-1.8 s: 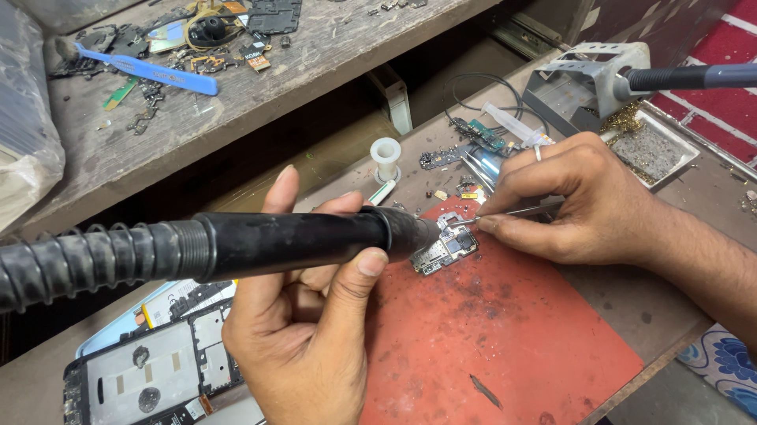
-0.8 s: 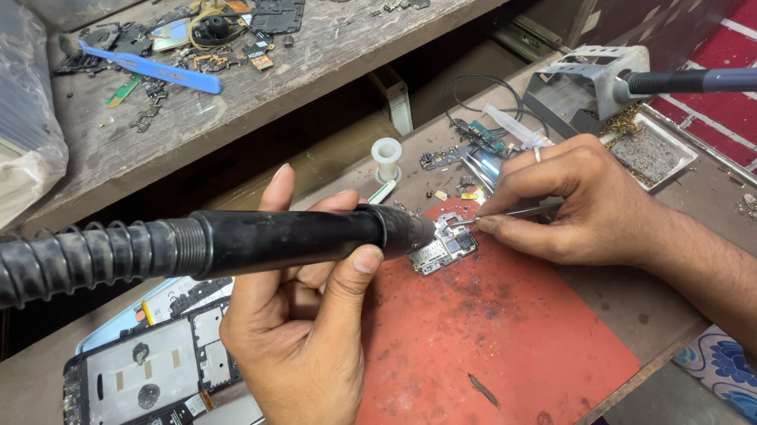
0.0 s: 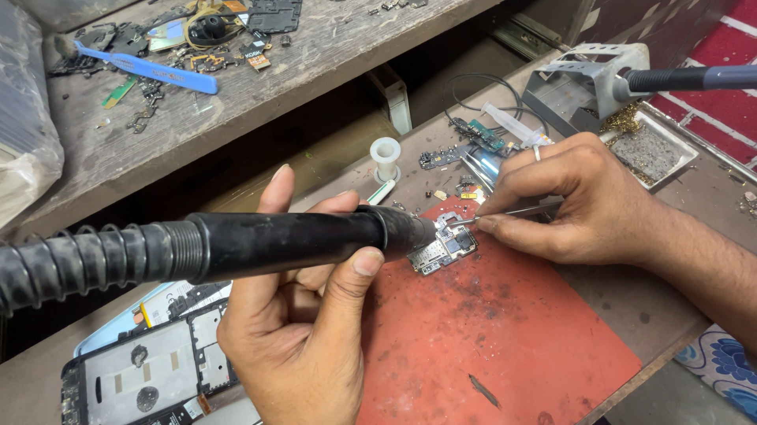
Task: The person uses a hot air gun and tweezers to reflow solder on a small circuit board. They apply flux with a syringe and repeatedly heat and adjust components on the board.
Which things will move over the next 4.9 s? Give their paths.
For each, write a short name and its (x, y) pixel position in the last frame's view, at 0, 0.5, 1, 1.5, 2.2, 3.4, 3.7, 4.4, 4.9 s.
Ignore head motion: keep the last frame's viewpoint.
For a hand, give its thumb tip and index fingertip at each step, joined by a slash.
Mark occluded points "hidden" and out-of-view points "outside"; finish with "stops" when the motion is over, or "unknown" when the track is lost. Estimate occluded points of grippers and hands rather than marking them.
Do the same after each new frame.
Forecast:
curved metal tweezers: (511, 214) (510, 213) (511, 213) (511, 213) (510, 212) (511, 212) (509, 214) (511, 212) (531, 163)
left hand: (372, 252)/(286, 181) (372, 252)/(288, 181) (374, 252)/(290, 182) (369, 250)/(281, 179) (369, 247)/(279, 176) (364, 247)/(279, 177) (370, 247)/(280, 175) (370, 248)/(275, 176) (368, 246)/(268, 176)
right hand: (493, 228)/(492, 221) (494, 227)/(491, 220) (495, 228)/(490, 219) (494, 227)/(491, 219) (493, 227)/(489, 216) (494, 227)/(489, 218) (493, 228)/(489, 217) (494, 227)/(490, 218) (530, 172)/(519, 162)

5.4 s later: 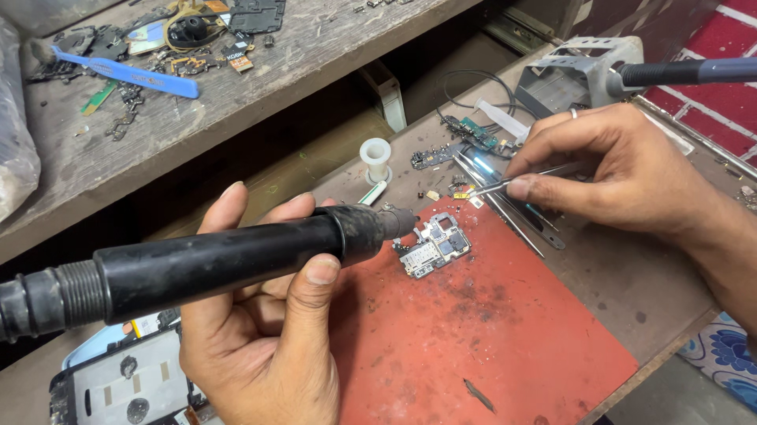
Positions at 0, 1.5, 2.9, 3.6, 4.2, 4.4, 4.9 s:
curved metal tweezers: (523, 179) (511, 192) (510, 189) (506, 173) (497, 182) (493, 182) (489, 185)
right hand: (520, 193)/(509, 182) (512, 206)/(499, 196) (509, 202)/(497, 192) (518, 187)/(505, 174) (509, 184)/(494, 178) stops

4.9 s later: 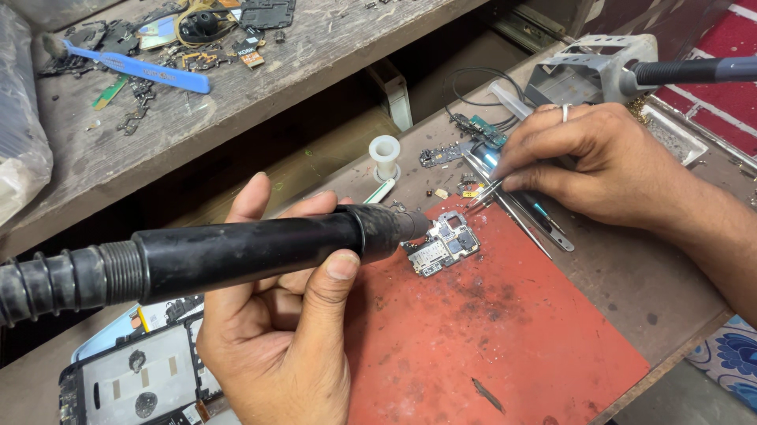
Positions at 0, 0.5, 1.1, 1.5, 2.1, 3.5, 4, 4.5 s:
curved metal tweezers: (499, 182) (499, 183) (499, 184) (491, 202) (489, 211) stops
right hand: (514, 184)/(499, 177) (515, 185)/(500, 178) (517, 185)/(501, 179) (510, 203)/(499, 197) (501, 218)/(493, 210) stops

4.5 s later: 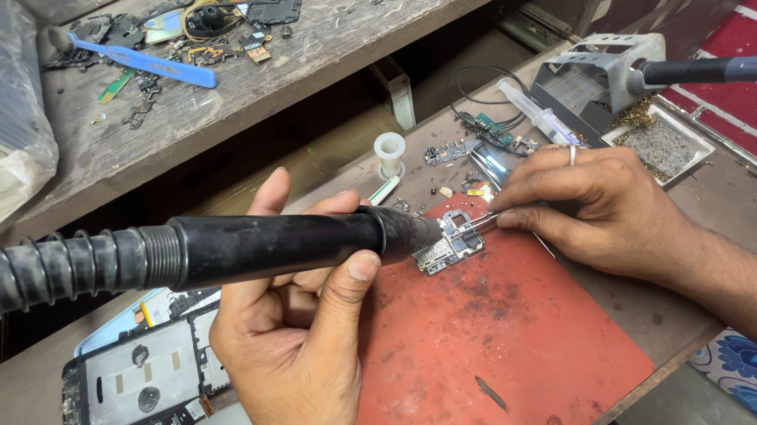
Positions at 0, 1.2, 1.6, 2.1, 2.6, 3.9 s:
black hot air gun: (284, 244) (284, 245) (269, 247) (274, 249) (275, 249) (265, 254)

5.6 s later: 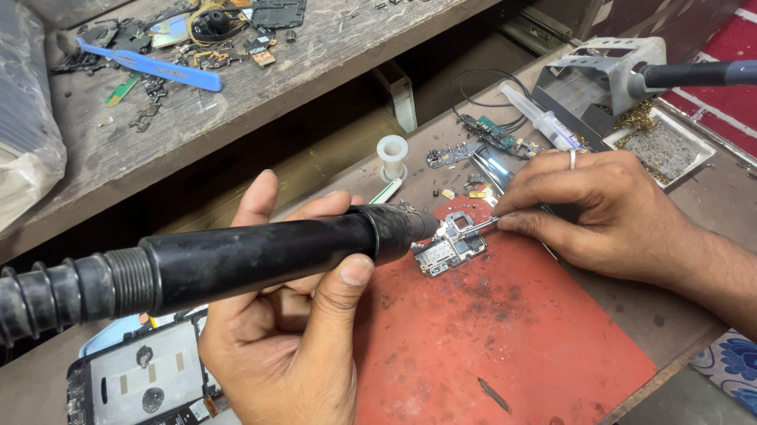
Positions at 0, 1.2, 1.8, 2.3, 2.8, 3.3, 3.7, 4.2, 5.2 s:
curved metal tweezers: (497, 217) (497, 218) (496, 218) (496, 217) (514, 182) (517, 181) (517, 183) (516, 183) (503, 171)
left hand: (360, 254)/(265, 186) (361, 257)/(266, 187) (363, 255)/(267, 185) (362, 254)/(266, 185) (363, 255)/(265, 183) (361, 259)/(274, 187) (358, 258)/(270, 186) (372, 266)/(281, 188) (366, 262)/(274, 185)
right hand: (509, 224)/(504, 218) (508, 225)/(503, 218) (508, 225)/(504, 217) (508, 223)/(503, 217) (518, 192)/(515, 176) (523, 191)/(520, 174) (523, 193)/(520, 177) (522, 191)/(520, 180) (521, 172)/(514, 170)

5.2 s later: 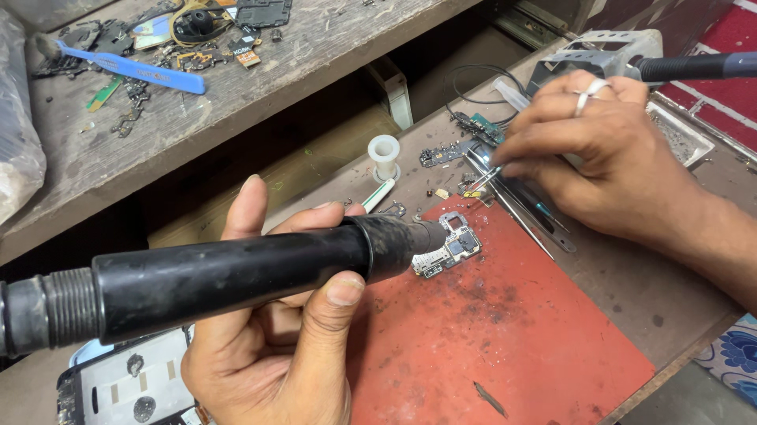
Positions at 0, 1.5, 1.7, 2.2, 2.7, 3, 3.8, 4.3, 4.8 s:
black hot air gun: (246, 272) (252, 270) (245, 270) (238, 272) (241, 271) (245, 272) (257, 268) stops
curved metal tweezers: (494, 171) (488, 175) (501, 166) (538, 157) (539, 169) (529, 176) (488, 209) stops
right hand: (513, 172)/(505, 170) (504, 173)/(496, 173) (516, 167)/(503, 158) (557, 157)/(541, 151) (553, 167)/(538, 167) (544, 178)/(529, 172) (505, 212)/(502, 208) (501, 216)/(498, 210) (498, 219)/(495, 214)

